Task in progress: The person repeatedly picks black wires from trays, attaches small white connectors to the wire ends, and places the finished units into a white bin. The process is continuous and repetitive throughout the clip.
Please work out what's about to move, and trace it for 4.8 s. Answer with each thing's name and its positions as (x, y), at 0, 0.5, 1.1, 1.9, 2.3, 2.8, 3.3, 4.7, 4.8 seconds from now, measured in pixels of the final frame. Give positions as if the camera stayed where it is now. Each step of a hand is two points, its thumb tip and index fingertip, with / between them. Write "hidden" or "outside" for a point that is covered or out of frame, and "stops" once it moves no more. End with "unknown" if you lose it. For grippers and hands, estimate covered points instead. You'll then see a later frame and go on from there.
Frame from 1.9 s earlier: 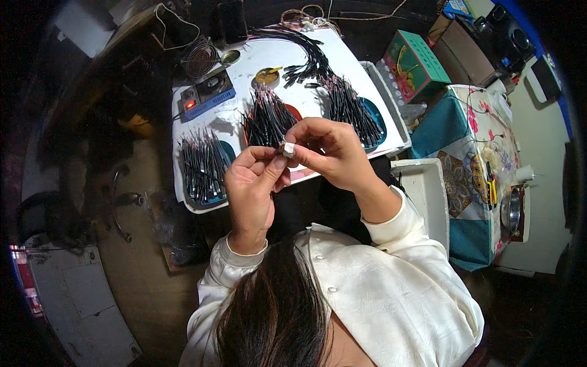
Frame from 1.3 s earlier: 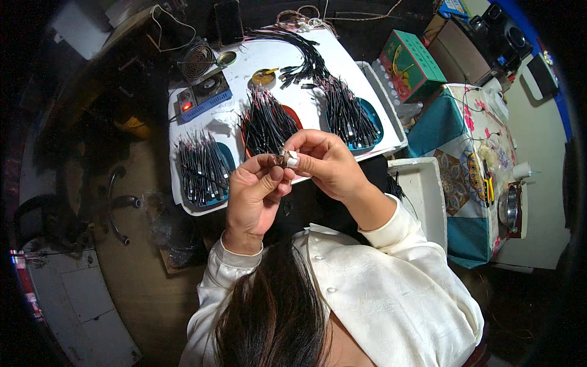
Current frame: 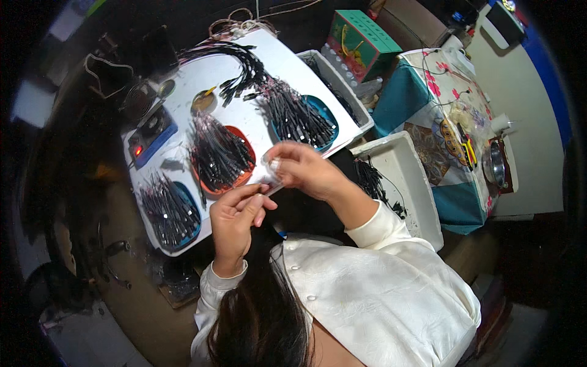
bunch of black cables: (266, 200) (257, 195) (259, 199) (262, 207) (262, 208) (244, 198) (238, 205) (233, 199) (233, 196)
short black cable: hidden (307, 112) (293, 157) (263, 199) hidden hidden hidden hidden hidden
black USB cable: hidden hidden hidden hidden hidden hidden (253, 68) (264, 42) (265, 53)
left hand: (257, 196)/(260, 184) (252, 177)/(256, 169) (247, 176)/(252, 165) (259, 181)/(262, 174) (257, 186)/(264, 180) (244, 186)/(251, 182) (237, 190)/(244, 186) (219, 177)/(228, 172) (217, 168)/(226, 163)
right hand: (277, 158)/(271, 153) (307, 110)/(314, 112) (295, 136)/(292, 132) (269, 172)/(265, 166) (267, 170)/(262, 172) (257, 108)/(254, 113) (253, 69)/(262, 62) (253, 20)/(253, 28) (254, 32)/(255, 40)

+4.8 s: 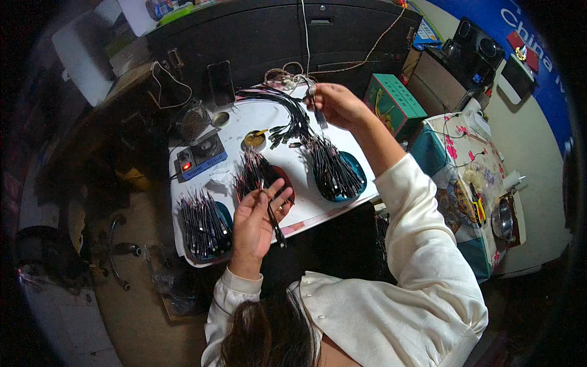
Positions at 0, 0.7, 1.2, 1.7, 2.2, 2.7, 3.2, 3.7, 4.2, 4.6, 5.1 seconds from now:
bunch of black cables: (273, 222) (306, 267) (310, 291) (316, 301) (318, 297) (321, 292) (322, 285) (320, 286) (324, 286) (325, 286) (325, 293)
black USB cable: (316, 110) (322, 257) (323, 266) (322, 282) hidden hidden hidden hidden hidden hidden hidden
left hand: (265, 196)/(273, 194) (302, 247)/(310, 246) (310, 273)/(318, 264) (313, 285)/(322, 278) (320, 291)/(328, 288) (321, 286)/(327, 280) (323, 280)/(328, 278) (324, 281)/(327, 278) (324, 285)/(327, 288) (326, 288)/(327, 285) (323, 295)/(326, 292)
right hand: (311, 90)/(311, 97) (326, 254)/(321, 246) (334, 267)/(332, 260) (336, 279)/(329, 275) (338, 284)/(327, 277) (334, 280)/(323, 273) (332, 274)/(322, 265) (325, 273)/(333, 271) (343, 283)/(339, 272) (337, 283)/(339, 279) (343, 291)/(340, 285)

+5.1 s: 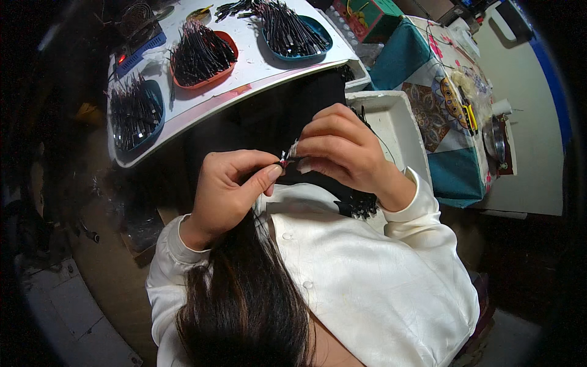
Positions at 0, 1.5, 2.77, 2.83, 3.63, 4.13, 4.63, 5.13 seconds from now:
bunch of black cables: (279, 167) (280, 189) (273, 188) (274, 188) (276, 179) (284, 124) (270, 87) (248, 69)
left hand: (276, 171)/(281, 168) (273, 192)/(281, 187) (264, 185)/(276, 178) (267, 186)/(278, 179) (272, 177)/(282, 171) (271, 123)/(285, 119) (263, 85)/(276, 80) (245, 67)/(252, 68)
right hand: (306, 165)/(300, 148) (295, 169)/(295, 166) (293, 185)/(292, 174) (293, 186)/(294, 174) (296, 174)/(297, 162) (306, 122)/(304, 105) (291, 82)/(294, 76) (264, 66)/(268, 51)

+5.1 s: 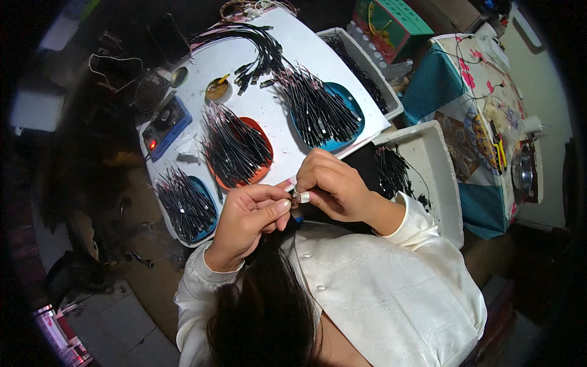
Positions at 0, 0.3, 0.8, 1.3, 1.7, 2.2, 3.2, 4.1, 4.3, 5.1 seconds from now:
bunch of black cables: (289, 204) (208, 176) (205, 162) (203, 161) (202, 161) (172, 195) (171, 200) (254, 220) (362, 211) (394, 185)
left hand: (285, 201)/(291, 195) (218, 125)/(221, 122) (212, 98)/(212, 96) (211, 99)/(212, 95) (204, 98)/(204, 94) (159, 123)/(157, 124) (158, 122)/(155, 123) (199, 209)/(186, 171) (365, 235)/(336, 131) (208, 212)/(206, 209)
right hand: (302, 196)/(304, 189) (288, 186)/(277, 170) (284, 198)/(273, 190) (285, 198)/(275, 189) (285, 196)/(277, 188) (286, 193)/(279, 187) (286, 192)/(280, 186) (281, 244)/(264, 206) (383, 225)/(367, 209) (389, 177)/(396, 174)

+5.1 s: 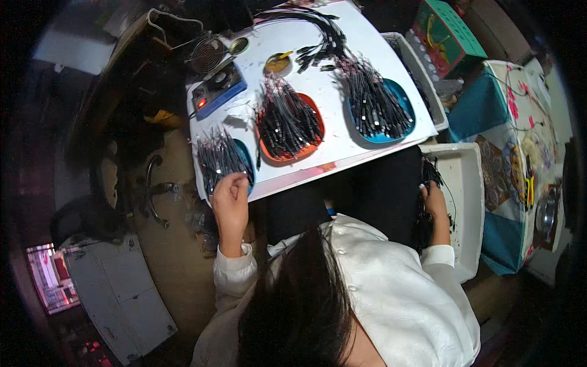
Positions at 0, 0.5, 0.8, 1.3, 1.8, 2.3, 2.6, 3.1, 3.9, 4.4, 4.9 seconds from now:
short black cable: hidden (221, 172) (206, 175) (216, 181) (219, 190) (217, 193) (232, 185) (268, 149) (258, 156) (247, 189) (278, 226)
short black cable: (259, 151) (259, 151) (259, 151) (259, 151) (259, 151) (260, 155) (258, 157) (267, 156) (282, 170) (281, 180) (281, 218)
left hand: (245, 179)/(243, 175) (224, 167)/(219, 177) (209, 168)/(211, 173) (209, 172)/(217, 167) (211, 179)/(217, 177) (212, 187)/(217, 185) (227, 177)/(231, 174) (270, 144)/(269, 143) (263, 145)/(263, 143) (240, 176)/(243, 173) (260, 204)/(266, 198)
right hand: (423, 188)/(429, 187) (358, 174)/(359, 169) (276, 128)/(285, 124) (283, 121)/(285, 123) (280, 123)/(289, 118) (271, 142)/(270, 140) (289, 131)/(288, 127) (306, 127)/(292, 116) (282, 122)/(275, 114) (315, 181)/(317, 173) (307, 228)/(307, 226)

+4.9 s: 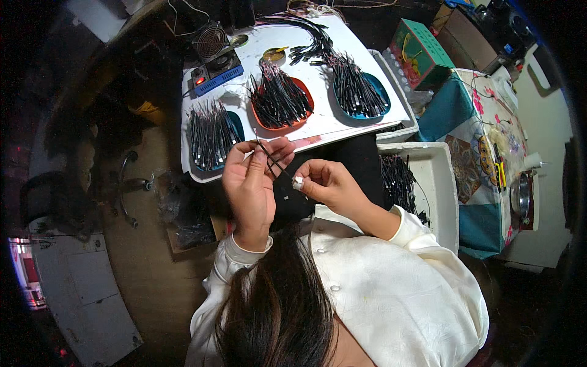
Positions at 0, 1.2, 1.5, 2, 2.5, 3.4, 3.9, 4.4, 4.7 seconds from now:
short black cable: (272, 172) (302, 200) (308, 207) (310, 192) (326, 137) (332, 194) (330, 176) (329, 184) (329, 186)
short black cable: (277, 163) (306, 200) (313, 210) (314, 193) (330, 133) (336, 195) (334, 175) (332, 183) (332, 187)
left hand: (258, 148)/(263, 144) (301, 186)/(304, 176) (304, 188)/(311, 179) (305, 177)/(310, 170) (320, 134)/(329, 137) (331, 187)/(339, 179) (329, 167)/(336, 168) (329, 178)/(336, 170) (330, 180)/(336, 173)
right hand: (298, 183)/(297, 184) (317, 182)/(315, 177) (324, 181)/(319, 174) (324, 176)/(319, 164) (336, 126)/(327, 122) (343, 175)/(337, 172) (341, 160)/(335, 155) (340, 165)/(332, 170) (340, 169)/(326, 167)

